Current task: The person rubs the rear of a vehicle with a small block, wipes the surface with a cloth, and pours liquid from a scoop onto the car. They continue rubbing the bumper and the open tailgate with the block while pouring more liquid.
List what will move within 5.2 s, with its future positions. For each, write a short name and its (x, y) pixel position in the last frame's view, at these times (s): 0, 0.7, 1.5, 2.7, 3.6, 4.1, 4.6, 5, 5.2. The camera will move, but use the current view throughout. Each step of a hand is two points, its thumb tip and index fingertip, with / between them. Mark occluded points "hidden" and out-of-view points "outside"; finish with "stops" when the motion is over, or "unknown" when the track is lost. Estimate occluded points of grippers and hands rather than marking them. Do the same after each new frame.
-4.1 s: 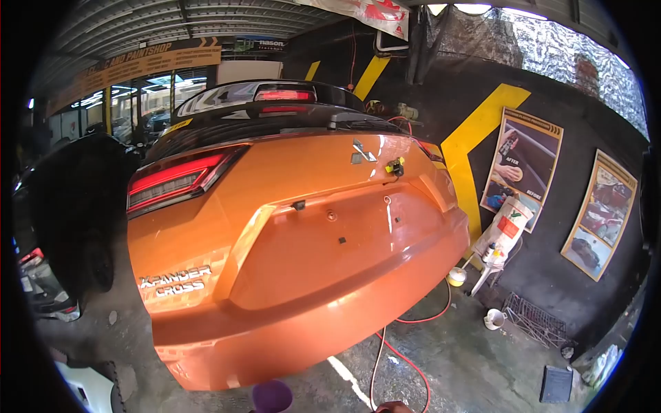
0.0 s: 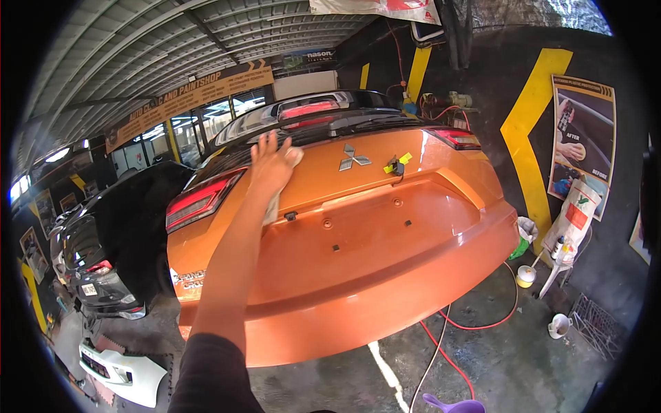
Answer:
purple plastic scoop: hidden (446, 400) (428, 403) outside outside outside (534, 410) (541, 353) (527, 340)
beige cloth: hidden (268, 184) (158, 244) (241, 340) (433, 291) (484, 261) (519, 298) (510, 358) (499, 368)
small blue and black sanding block: hidden hidden hidden outside outside outside outside (537, 382) (534, 362)

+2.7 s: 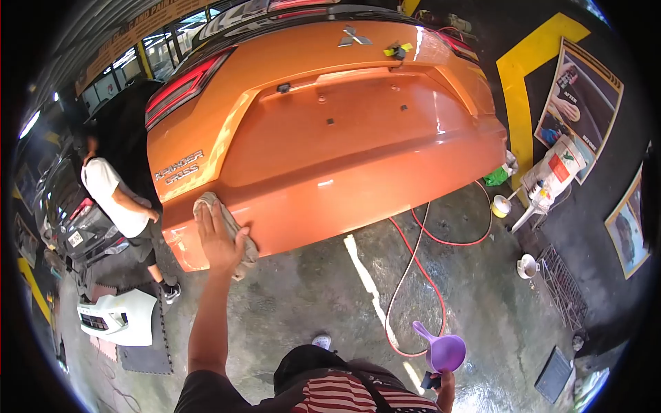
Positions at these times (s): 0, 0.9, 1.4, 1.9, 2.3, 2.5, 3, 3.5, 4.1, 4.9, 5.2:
purple plastic scoop: (447, 352) (460, 363) (472, 366) (506, 341) (517, 280) (504, 263) (474, 245) (451, 236) (428, 231) (390, 262) (393, 259)
beige cloth: (227, 229) (425, 180) (473, 165) (500, 217) (488, 276) (478, 283) (464, 286) (434, 273) (409, 259) stops
small blue and black sanding block: (430, 381) (438, 388) (449, 387) (487, 362) (510, 309) (509, 288) (501, 252) (488, 210) (486, 130) stops
left hand: (248, 227)/(214, 203) (442, 207)/(444, 172) (479, 179)/(488, 160) (506, 219)/(509, 216) (508, 274)/(493, 278) (491, 282)/(482, 282) (471, 274)/(463, 276) (440, 262)/(434, 263) (416, 249)/(410, 249) (403, 250)/(399, 250) (406, 251)/(401, 250)
right hand: (442, 368)/(437, 369) (452, 378)/(445, 378) (462, 380)/(456, 379) (499, 354)/(494, 354) (516, 298)/(510, 303) (509, 274)/(506, 282) (479, 247)/(476, 242) (491, 207)/(488, 210) (490, 138)/(485, 125) (490, 141)/(483, 123) (489, 143)/(482, 124)

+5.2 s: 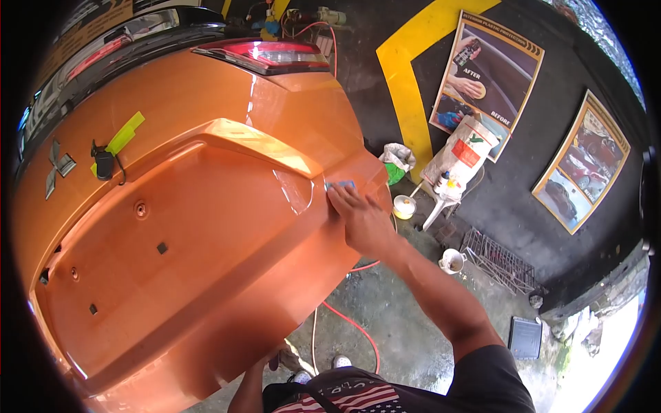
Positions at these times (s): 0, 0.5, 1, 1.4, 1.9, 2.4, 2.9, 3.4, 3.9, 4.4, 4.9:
purple plastic scoop: (275, 361) (296, 328) (292, 327) (291, 326) (292, 322) (292, 323) (295, 322) (293, 324) (291, 323) (292, 320) (295, 318)
small blue and black sanding block: (342, 190) (342, 194) (341, 196) (347, 191) (343, 193) (348, 193) (338, 193) (360, 174) (370, 173) (371, 178) (378, 174)
right hand: (353, 218)/(335, 187) (344, 218)/(335, 186) (341, 216)/(336, 185) (332, 217)/(334, 188) (334, 214)/(334, 185) (340, 212)/(338, 185) (335, 213)/(333, 185) (345, 201)/(343, 175) (357, 198)/(355, 168) (356, 193)/(367, 166) (363, 185)/(374, 160)

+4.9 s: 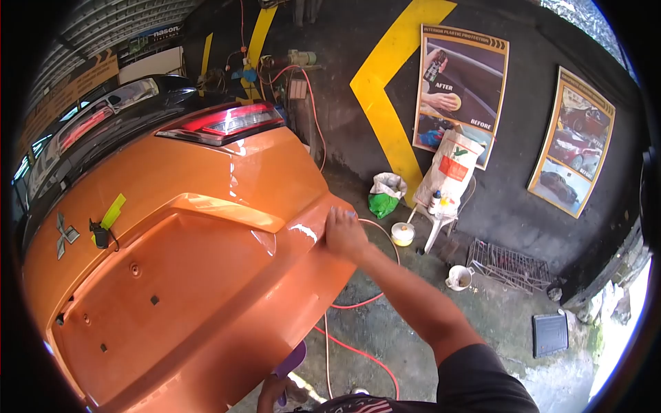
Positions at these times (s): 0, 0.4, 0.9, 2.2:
small blue and black sanding block: (344, 216) (347, 214) (334, 229) (349, 211)
right hand: (331, 228)/(339, 203) (336, 231)/(337, 205) (330, 242)/(333, 221) (333, 230)/(337, 210)

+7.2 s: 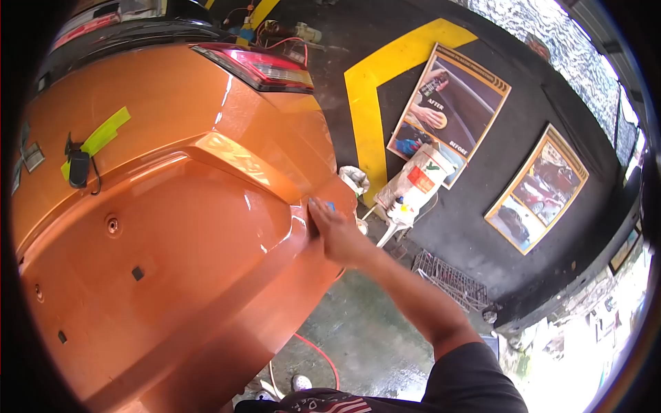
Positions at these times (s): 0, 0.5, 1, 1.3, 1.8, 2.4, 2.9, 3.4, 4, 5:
purple plastic scoop: hidden hidden hidden hidden (254, 340) (256, 339) (265, 338) (262, 340) (259, 344) (283, 332)
beige cloth: hidden hidden hidden hidden hidden hidden hidden (261, 374) (259, 380) (274, 377)
small blue and black sanding block: (324, 208) (322, 211) (341, 200) (349, 201) (338, 202) (354, 191) (353, 196) (334, 202) (338, 192) hidden
right hand: (331, 231)/(319, 197) (323, 229)/(320, 201) (328, 228)/(326, 201) (328, 226)/(330, 203) (324, 220)/(329, 199) (337, 207)/(341, 190) (340, 213)/(341, 190) (326, 216)/(328, 192) (328, 209)/(330, 189) (288, 340)/(278, 326)

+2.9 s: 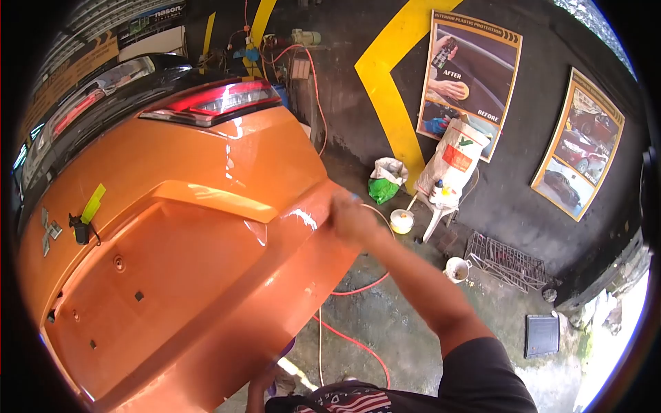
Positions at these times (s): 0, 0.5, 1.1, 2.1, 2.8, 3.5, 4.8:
purple plastic scoop: (288, 347) (286, 349) (285, 353) (309, 341) (313, 329) (282, 346) (282, 345)
beige cloth: hidden (284, 381) (283, 387) (300, 384) (305, 374) (285, 386) (286, 384)
small blue and black sanding block: (349, 198) (326, 209) (334, 197) hidden (326, 235) (346, 202) (320, 215)
left hand: (284, 374)/(278, 370) (281, 373)/(276, 371) (281, 378)/(275, 378) (300, 372)/(296, 371) (304, 362)/(301, 361) (283, 376)/(280, 376) (282, 374)/(279, 375)
right hand: (337, 219)/(336, 194) (320, 226)/(319, 200) (327, 216)/(326, 195) (311, 349)/(301, 335) (334, 263)/(332, 230) (330, 220)/(333, 195) (317, 236)/(315, 207)

